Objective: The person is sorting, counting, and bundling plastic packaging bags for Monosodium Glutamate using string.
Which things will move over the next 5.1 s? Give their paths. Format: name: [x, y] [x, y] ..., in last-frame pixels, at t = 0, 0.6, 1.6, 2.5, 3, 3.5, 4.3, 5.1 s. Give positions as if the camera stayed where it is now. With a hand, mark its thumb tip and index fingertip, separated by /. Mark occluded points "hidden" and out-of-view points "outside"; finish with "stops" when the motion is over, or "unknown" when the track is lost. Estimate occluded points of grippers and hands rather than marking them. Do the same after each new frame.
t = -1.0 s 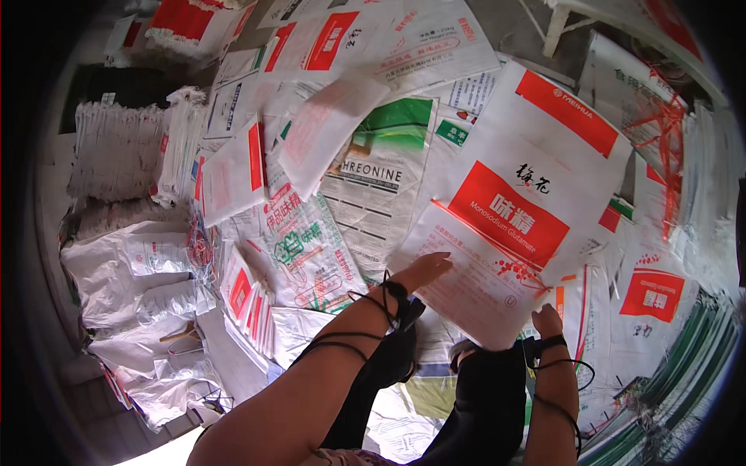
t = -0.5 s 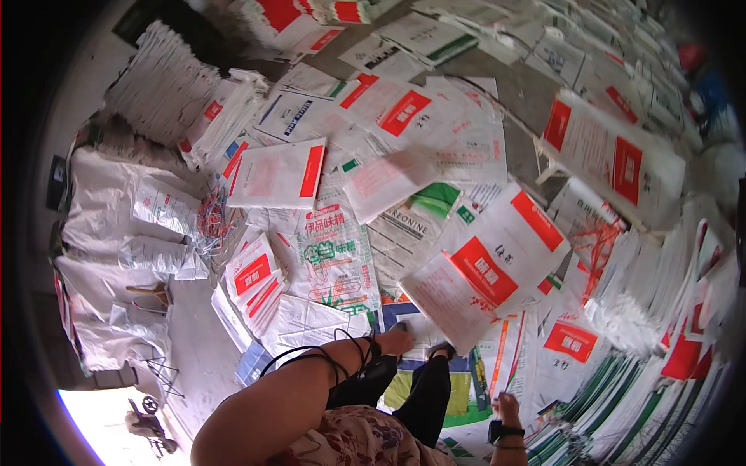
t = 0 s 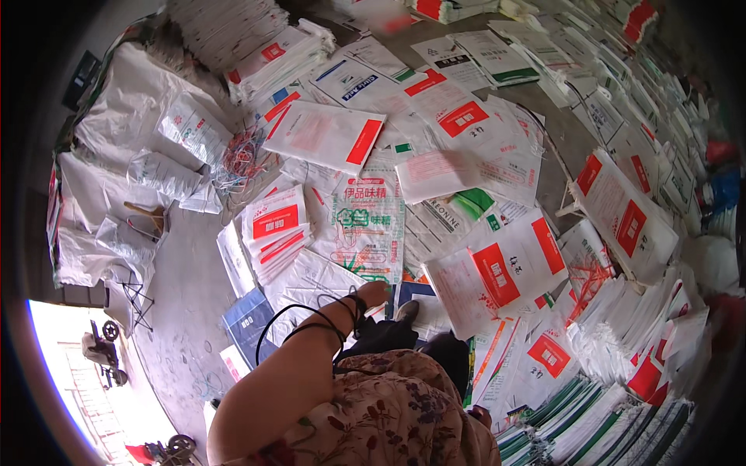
left hand: [379, 298]/[377, 297] [345, 335]/[343, 331] [292, 243]/[294, 244] [287, 198]/[289, 200] [284, 168]/[286, 172] [299, 131]/[299, 138] [318, 87]/[317, 94] [342, 32]/[342, 35]
right hand: [473, 405]/[472, 404] [516, 351]/[514, 350] [425, 252]/[426, 254] [401, 105]/[403, 108] [406, 167]/[408, 167] [420, 140]/[419, 138] [412, 45]/[413, 52] [426, 50]/[427, 53]

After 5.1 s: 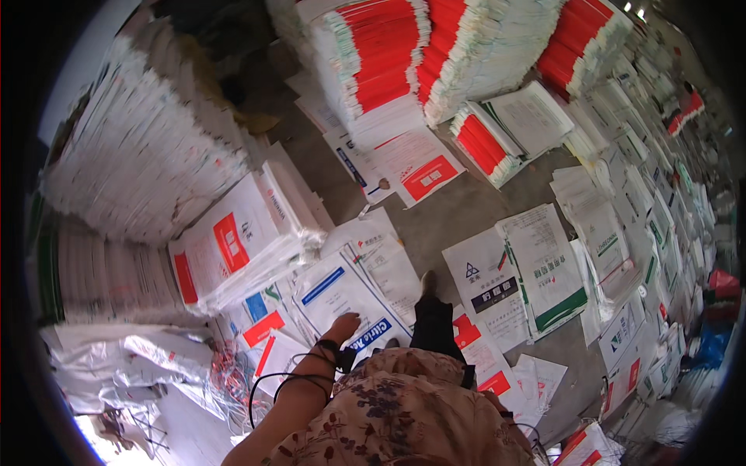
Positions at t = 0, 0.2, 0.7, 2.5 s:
left hand: [362, 323]/[362, 322] [341, 304]/[341, 300] [336, 267]/[334, 265] [303, 119]/[306, 124]
right hand: [478, 400]/[478, 400] [505, 344]/[508, 340] [474, 183]/[472, 184] [411, 124]/[408, 126]

